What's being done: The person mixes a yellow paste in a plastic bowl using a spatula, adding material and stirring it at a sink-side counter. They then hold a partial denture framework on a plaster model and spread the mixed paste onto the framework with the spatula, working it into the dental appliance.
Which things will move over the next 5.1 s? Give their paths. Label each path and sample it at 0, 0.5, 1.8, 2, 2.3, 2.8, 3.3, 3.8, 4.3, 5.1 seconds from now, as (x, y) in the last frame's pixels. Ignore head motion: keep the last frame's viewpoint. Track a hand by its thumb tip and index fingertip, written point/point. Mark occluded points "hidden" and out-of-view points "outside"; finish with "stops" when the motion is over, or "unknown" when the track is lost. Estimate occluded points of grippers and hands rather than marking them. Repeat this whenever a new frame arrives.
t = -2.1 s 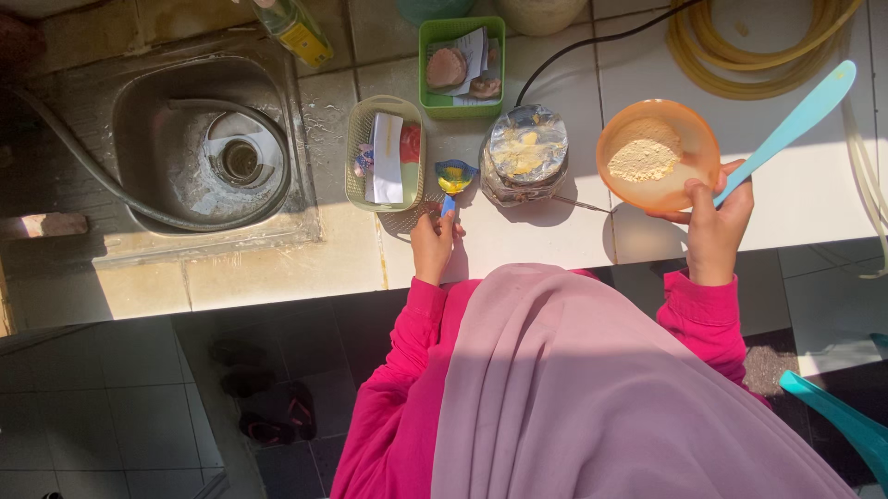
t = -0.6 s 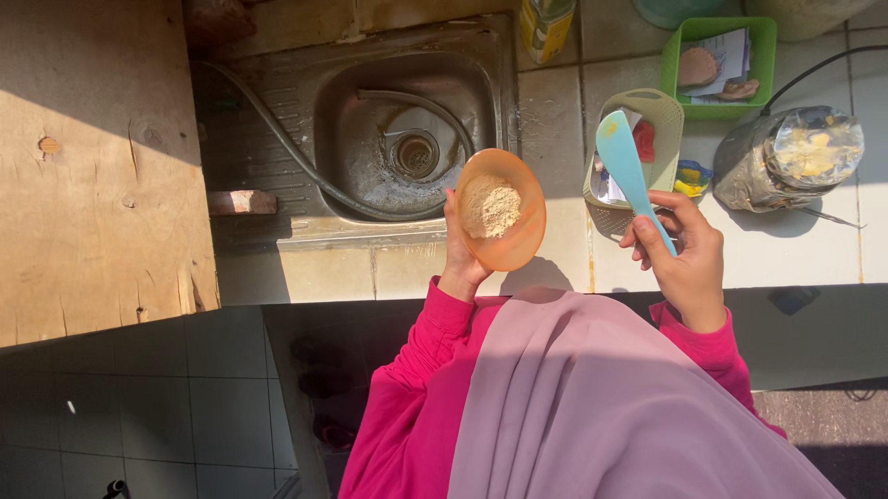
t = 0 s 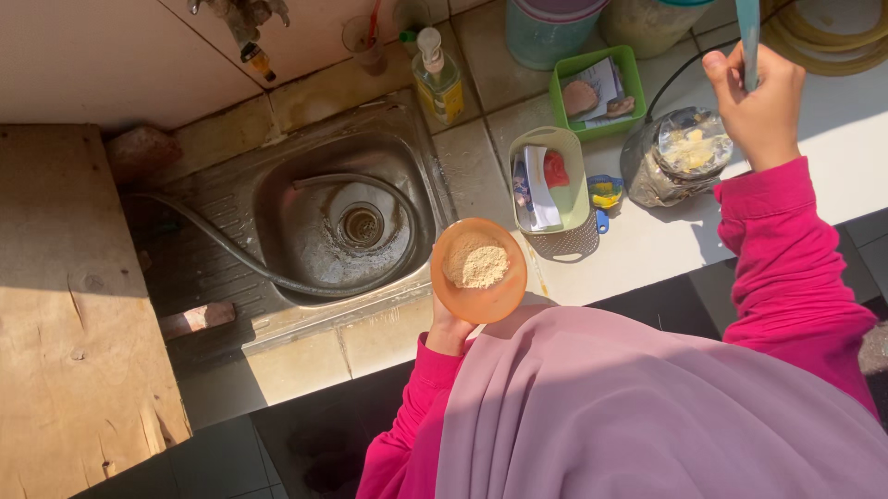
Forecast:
orange plastic bowl: (479, 270) (540, 228) (578, 188) (575, 190) (571, 191) (583, 114) (605, 74) (588, 71) (572, 71) (546, 88)
light blue spatula: (749, 35) (688, 2) (635, 76) outside outside (813, 28) (667, 17) (671, 67) (678, 41) (686, 35)
round teal lid: (687, 3) outside outside outside outside (777, 115) stops
left hand: (439, 250)/(473, 235) (507, 224)/(527, 201) (545, 184)/(563, 163) (540, 186)/(559, 165) (537, 186)/(558, 166) (524, 115)/(551, 89) (548, 81)/(570, 58) (532, 83)/(556, 66) (520, 89)/(536, 66) (501, 105)/(515, 78)
right hand: (710, 69)/(728, 91) outside (659, 51)/(645, 30) outside outside (811, 59)/(811, 48) (705, 31)/(697, 10) (681, 65)/(667, 62) (708, 34)/(690, 36) (713, 52)/(703, 35)

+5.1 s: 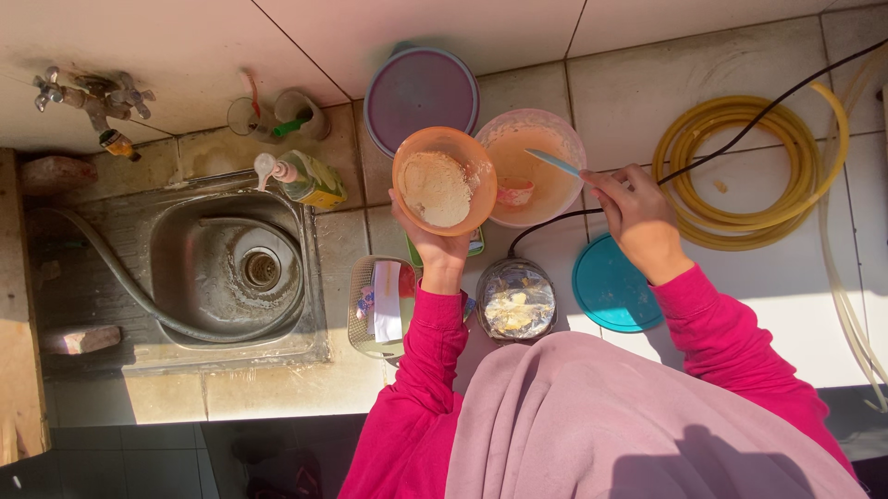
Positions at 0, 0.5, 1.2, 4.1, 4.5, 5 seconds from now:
orange plastic bowl: (444, 182) (438, 205) (363, 244) (275, 271) (265, 255) (228, 225)
light blue spatula: (572, 171) (635, 180) (609, 156) (59, 116) (288, 205) (279, 174)
left hand: (389, 195)/(418, 165) (405, 203)/(439, 176) (317, 248)/(351, 217) (229, 275)/(265, 250) (213, 264)/(258, 236) (172, 236)/(217, 200)
right hand: (596, 194)/(585, 176) (652, 202)/(649, 188) (621, 212)/(618, 186) (87, 134)/(69, 117) (296, 218)/(296, 201) (280, 182)/(280, 167)

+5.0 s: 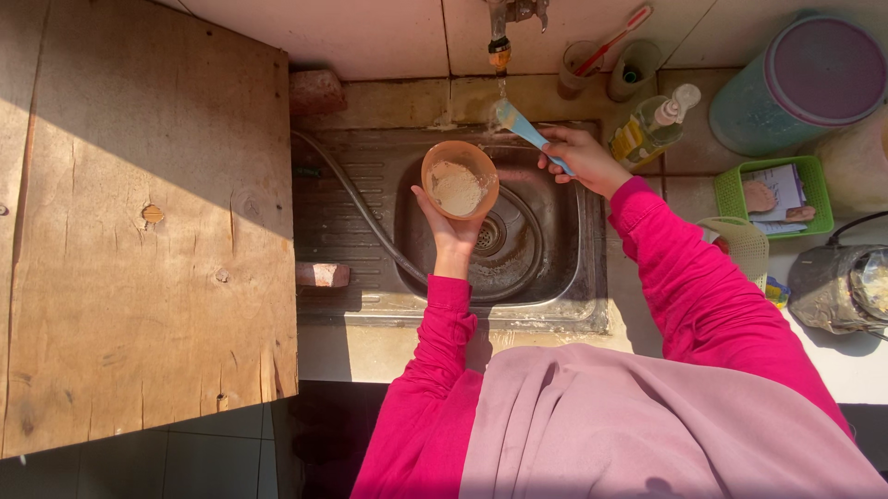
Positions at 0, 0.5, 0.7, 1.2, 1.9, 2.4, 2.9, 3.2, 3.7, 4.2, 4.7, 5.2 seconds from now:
orange plastic bowl: (459, 180) (457, 200) (457, 206) (462, 213) (456, 204) (457, 206) (475, 177) (492, 131) (508, 194) (506, 188) (496, 120) (495, 203)
light blue spatula: (531, 136) (532, 129) (520, 115) (517, 110) (507, 127) (528, 177) (556, 238) (566, 216) (525, 168) (511, 182) (512, 137) (524, 226)
left hand: (405, 181)/(446, 153) (409, 204)/(442, 179) (408, 210)/(441, 184) (413, 218)/(447, 192) (412, 196)/(442, 175) (417, 194)/(445, 173) (432, 168)/(467, 150) (447, 119)/(486, 106) (464, 172)/(501, 158) (458, 170)/(498, 154) (455, 104)/(494, 89) (447, 192)/(489, 174)
right hand: (539, 143)/(526, 131) (541, 134)/(528, 126) (531, 120)/(519, 112) (487, 106)/(488, 93) (489, 130)/(492, 109) (530, 191)/(516, 167) (566, 252)/(556, 232) (575, 232)/(568, 207) (552, 177)/(536, 169) (536, 190)/(517, 180) (537, 144)/(519, 140) (537, 225)/(526, 216)

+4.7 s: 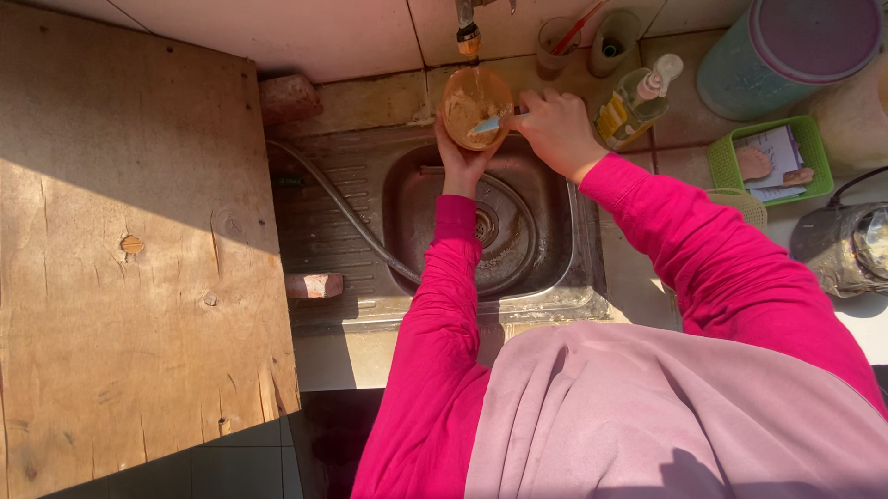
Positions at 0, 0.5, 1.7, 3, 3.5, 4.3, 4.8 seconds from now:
orange plastic bowl: (477, 108) (485, 194) (488, 215) (476, 213) (445, 227) (459, 216) (444, 187)
light blue spatula: (495, 123) (517, 213) (527, 218) (517, 237) (490, 251) (494, 237) (485, 191)
left hand: (433, 96)/(473, 76) (434, 187)/(476, 164) (435, 225)/(467, 198) (425, 219)/(452, 189) (410, 231)/(438, 197) (410, 230)/(423, 190) (406, 206)/(396, 159)
right hand: (522, 129)/(503, 126) (530, 211)/(518, 203) (548, 222)/(527, 215) (521, 224)/(506, 213) unknown

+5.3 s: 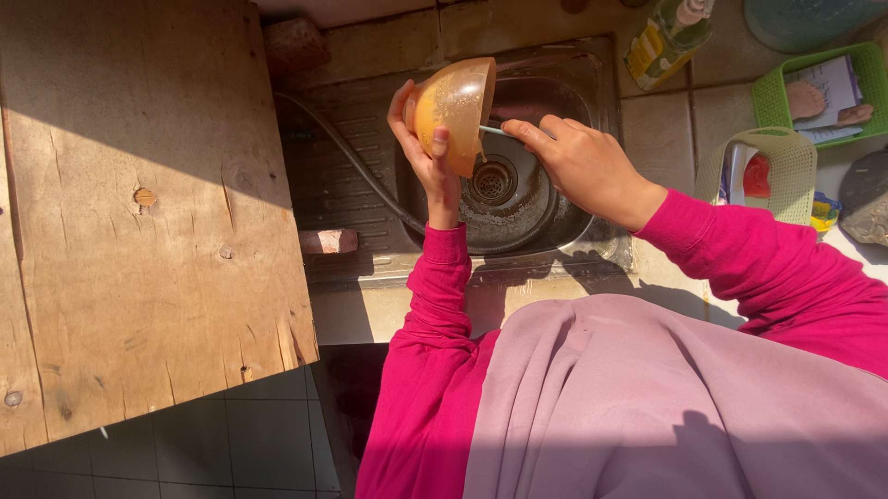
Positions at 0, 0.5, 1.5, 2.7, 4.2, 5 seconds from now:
orange plastic bowl: (452, 116) (460, 104) (503, 179) (679, 219) (750, 242) (751, 245)
light blue spatula: (497, 132) (505, 123) (531, 202) (760, 241) (850, 276) (821, 288)
left hand: (441, 131)/(406, 86) (450, 124)/(410, 72) (448, 177)/(485, 153) (623, 188)/(674, 188) (693, 232)/(731, 213) (688, 236)/(724, 206)
right hand: (538, 150)/(509, 125) (536, 141)/(509, 114) (568, 200)/(546, 187) (826, 238)/(742, 241) outside/(857, 270) (873, 294)/(841, 278)

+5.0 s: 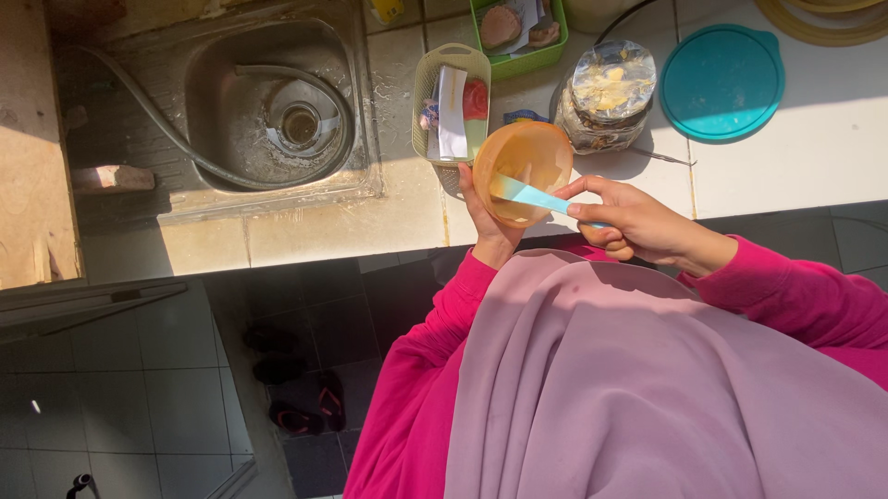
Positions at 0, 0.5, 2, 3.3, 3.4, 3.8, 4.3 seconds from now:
orange plastic bowl: (522, 173) (520, 178) (446, 169) (438, 189) (440, 191) (440, 189) (434, 176)
light blue spatula: (544, 201) (542, 164) (488, 193) (487, 225) (488, 226) (479, 236) (479, 218)
bright green basket with dental models: (518, 29) (518, 29) (528, 8) (330, 103) (334, 130) (353, 179) (351, 205)
left hand: (456, 166)/(502, 140) (462, 172)/(494, 148) (399, 169)/(437, 143) (391, 180)/(424, 147) (393, 181)/(424, 150) (382, 177)/(405, 148) (382, 186)/(413, 153)
right hand: (578, 201)/(563, 191) (582, 188)/(560, 167) (565, 13)/outside (376, 84)/(386, 84) (377, 113)/(385, 107) (386, 166)/(394, 154) (403, 176)/(410, 167)

